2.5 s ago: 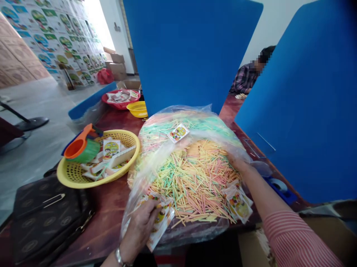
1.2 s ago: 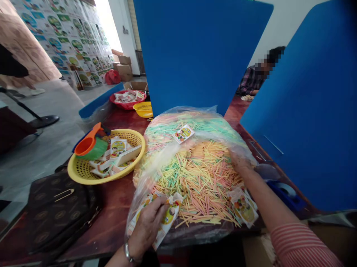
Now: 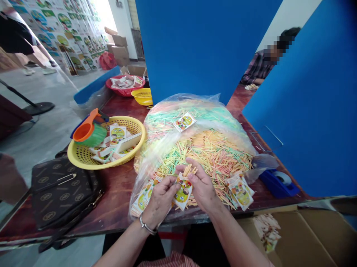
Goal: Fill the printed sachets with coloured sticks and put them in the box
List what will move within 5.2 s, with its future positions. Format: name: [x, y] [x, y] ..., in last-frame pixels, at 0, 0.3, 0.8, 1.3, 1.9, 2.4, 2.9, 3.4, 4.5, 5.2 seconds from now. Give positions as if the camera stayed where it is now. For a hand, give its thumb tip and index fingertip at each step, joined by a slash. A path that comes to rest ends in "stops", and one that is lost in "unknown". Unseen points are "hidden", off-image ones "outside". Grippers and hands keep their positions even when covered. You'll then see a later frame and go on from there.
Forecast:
printed sachet: [183, 192] [180, 187] [183, 191] [185, 191] [186, 192] [186, 189] [228, 188] [238, 189] hidden hidden
left hand: [180, 185]/[180, 187] [179, 178]/[179, 181] [181, 183]/[181, 185] [182, 184]/[180, 189] [184, 186]/[181, 189] [182, 183]/[180, 183] [181, 191]/[180, 186] [171, 206]/[173, 198] [159, 194]/[160, 186] [159, 191]/[160, 188]
right hand: [190, 174]/[187, 162] [190, 170]/[183, 160] [192, 157]/[179, 160] [203, 152]/[183, 157] [192, 162]/[179, 171] [183, 184]/[185, 162] [228, 186]/[224, 184] [238, 190]/[240, 185] [226, 169]/[223, 161] [198, 145]/[196, 144]

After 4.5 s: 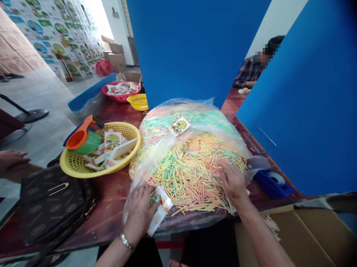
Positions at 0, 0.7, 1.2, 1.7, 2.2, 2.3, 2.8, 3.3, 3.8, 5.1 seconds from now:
printed sachet: [160, 202] [160, 205] [162, 200] [170, 196] [176, 192] [177, 192] [181, 196] [181, 184] [172, 171] [179, 197]
bunch of coloured sticks: hidden hidden hidden hidden [199, 155] [195, 159] [187, 175] [182, 170] hidden hidden
left hand: [155, 200]/[156, 192] [154, 198]/[156, 195] [160, 191]/[162, 190] [168, 187]/[167, 193] [174, 184]/[173, 186] [175, 183]/[173, 189] [179, 186]/[178, 192] [181, 173]/[180, 177] [169, 164]/[168, 165] [176, 190]/[176, 193]
right hand: [221, 172]/[218, 165] [193, 149]/[192, 148] [196, 151]/[194, 147] [195, 149]/[192, 148] [200, 149]/[197, 152] [196, 155]/[192, 158] [190, 172]/[185, 175] [185, 163]/[179, 162] [196, 177]/[195, 180] [191, 175]/[199, 156]

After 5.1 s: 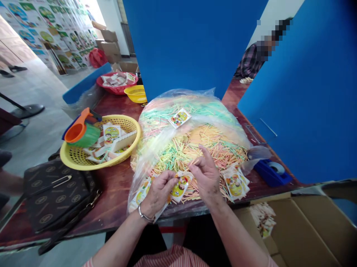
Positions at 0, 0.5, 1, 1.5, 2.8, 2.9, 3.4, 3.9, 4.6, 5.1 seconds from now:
printed sachet: [180, 186] [181, 182] [238, 181] [236, 179] [238, 183] stops
printed sachet: hidden hidden hidden [158, 195] [158, 195] [158, 195] [158, 195] [158, 195] [166, 182] [177, 179]
left hand: [178, 180]/[178, 182] [177, 177]/[177, 175] [177, 185]/[176, 185] [164, 202]/[164, 192] [149, 189]/[151, 185] [149, 190]/[153, 186] [152, 190]/[153, 189] [149, 191]/[155, 185] [165, 175]/[164, 178] [176, 173]/[174, 178]
right hand: [192, 165]/[201, 146] [184, 179]/[187, 160] [240, 181]/[237, 180] [238, 179]/[242, 168] [217, 141]/[212, 136] [216, 138]/[211, 135] [213, 136]/[210, 136] unknown

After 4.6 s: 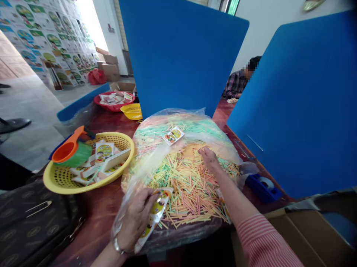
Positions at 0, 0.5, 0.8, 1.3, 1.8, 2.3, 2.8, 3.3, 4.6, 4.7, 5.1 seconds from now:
printed sachet: [159, 205] [169, 202] [170, 198] [175, 199] [174, 199] [176, 194] [176, 197] [178, 196] [229, 197] [230, 200] [230, 201]
bunch of coloured sticks: [203, 154] [204, 154] [203, 156] [189, 172] [185, 178] [179, 179] [181, 188] hidden hidden hidden hidden
left hand: [158, 197]/[157, 200] [169, 193]/[167, 200] [170, 192]/[170, 198] [178, 191]/[175, 198] [177, 190]/[174, 196] [178, 186]/[177, 190] [177, 190]/[175, 194] [177, 191]/[175, 195] [148, 217]/[145, 208] [148, 215]/[144, 207] [146, 211]/[145, 211]
right hand: [201, 151]/[199, 154] [201, 157]/[199, 157] [202, 154]/[200, 155] [194, 167]/[191, 166] [188, 174]/[186, 174] [185, 172]/[176, 169] [180, 179]/[173, 175] [184, 176]/[180, 176] [228, 194]/[232, 184] [226, 183]/[225, 174] [205, 154]/[201, 155]

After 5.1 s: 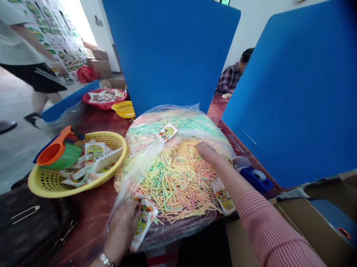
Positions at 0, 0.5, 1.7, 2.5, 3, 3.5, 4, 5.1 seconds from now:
printed sachet: [144, 219] [144, 219] [169, 195] [171, 195] [175, 191] [223, 193] [221, 190] [218, 194]
left hand: [140, 210]/[140, 210] [139, 208]/[139, 206] [170, 187]/[169, 192] [171, 188]/[169, 191] [173, 187]/[173, 186] [168, 202]/[167, 202] [147, 211]/[145, 209] [142, 209]/[142, 209]
right hand: [200, 150]/[196, 151] [200, 149]/[199, 152] [178, 170]/[171, 172] [182, 170]/[177, 171] [176, 188]/[178, 171] [228, 192]/[226, 187] [218, 189]/[223, 179] [199, 151]/[194, 151]

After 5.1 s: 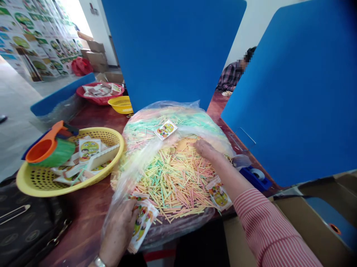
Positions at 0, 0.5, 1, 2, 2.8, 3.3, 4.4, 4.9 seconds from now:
printed sachet: [143, 220] [143, 220] [138, 218] [164, 204] [164, 201] [165, 194] [220, 196] [220, 196]
bunch of coloured sticks: hidden hidden hidden [183, 163] [165, 180] hidden hidden hidden
left hand: [139, 208]/[139, 208] [139, 208]/[138, 210] [138, 206]/[136, 202] [163, 194]/[162, 201] [165, 191]/[163, 195] [164, 186]/[163, 187] [139, 211]/[138, 212] [134, 212]/[139, 205]

